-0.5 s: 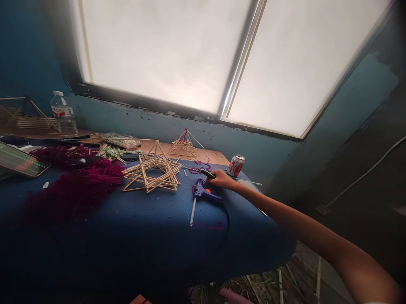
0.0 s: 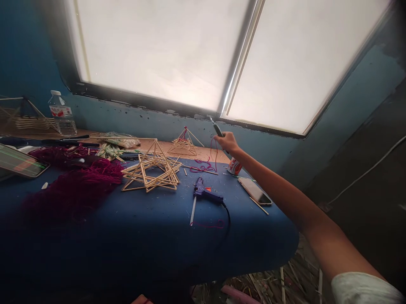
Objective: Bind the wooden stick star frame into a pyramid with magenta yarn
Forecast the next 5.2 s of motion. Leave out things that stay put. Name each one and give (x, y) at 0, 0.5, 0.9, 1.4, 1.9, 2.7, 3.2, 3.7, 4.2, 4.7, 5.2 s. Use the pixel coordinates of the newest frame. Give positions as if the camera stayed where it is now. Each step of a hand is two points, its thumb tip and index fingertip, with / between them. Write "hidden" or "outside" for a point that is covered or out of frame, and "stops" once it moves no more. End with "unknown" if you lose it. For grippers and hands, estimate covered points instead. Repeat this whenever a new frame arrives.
green and black utility knife: (218, 130) (227, 143) (192, 269) (254, 208) (320, 229) (293, 256) (319, 270) (313, 276) (187, 278) (172, 280) (180, 248)
magenta yarn strand: hidden hidden (172, 287) (202, 242) (220, 250) (179, 256) (185, 262) (150, 279) outside outside (155, 284)
right hand: (214, 140)/(217, 143) (221, 152)/(223, 152) (173, 297)/(172, 279) (232, 218)/(234, 220) (294, 228)/(299, 233) (280, 263)/(285, 267) (299, 272)/(305, 276) (303, 276)/(308, 285) outside/(169, 287) outside (158, 274)/(160, 276)

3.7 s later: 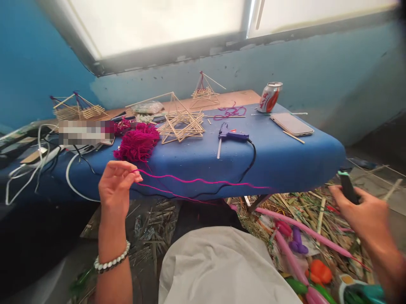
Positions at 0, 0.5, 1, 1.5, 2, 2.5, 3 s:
green and black utility knife: (348, 187) (212, 177) (201, 176) (204, 162) (232, 167) (240, 183) (230, 193)
magenta yarn strand: (190, 181) (189, 188) (188, 190) (193, 181) (208, 188) (199, 171) (209, 173)
left hand: (138, 175)/(130, 168) (181, 186)/(181, 175) (188, 185)/(175, 174) (191, 175)/(193, 183) (199, 191)/(193, 207) (195, 172)/(196, 184) (202, 175)/(197, 189)
right hand: (334, 188)/(338, 194) (200, 187)/(202, 182) (187, 187)/(193, 190) (192, 173)/(195, 177) (220, 183)/(222, 186) (227, 188)/(227, 187) (221, 195)/(221, 196)

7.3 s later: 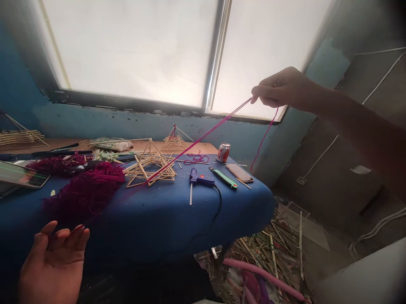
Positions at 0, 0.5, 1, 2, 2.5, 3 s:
magenta yarn strand: (213, 129) (212, 120) (246, 105) (187, 82) (175, 140) (165, 189)
left hand: (46, 230)/(52, 226) (18, 250)/(25, 244) outside (181, 156)/(180, 174) (132, 191)/(130, 209) (145, 173)/(159, 195)
right hand: (255, 90)/(256, 103) (254, 83)/(254, 98) (251, 82)/(253, 99) unknown

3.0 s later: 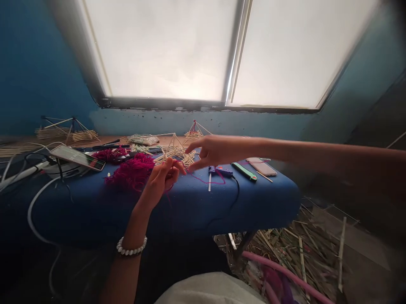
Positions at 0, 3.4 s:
magenta yarn strand: (189, 172) (237, 118)
right hand: (189, 176)/(183, 163) (288, 95)/(293, 118)

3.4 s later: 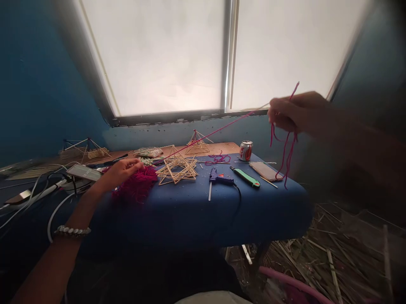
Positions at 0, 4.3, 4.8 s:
magenta yarn strand: (222, 127) hidden (161, 191)
right hand: (266, 102)/(275, 123) (220, 147)/(222, 149) (214, 130)/(219, 132)

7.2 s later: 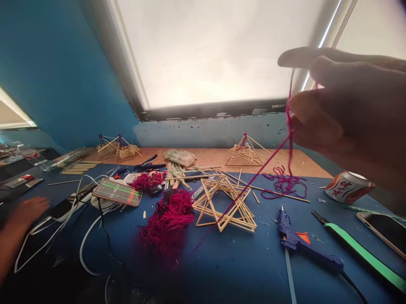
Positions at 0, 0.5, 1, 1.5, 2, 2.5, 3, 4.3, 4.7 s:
magenta yarn strand: hidden (267, 147) (227, 200) (269, 296) (272, 145) (232, 182) (253, 177) (286, 189) (255, 137)

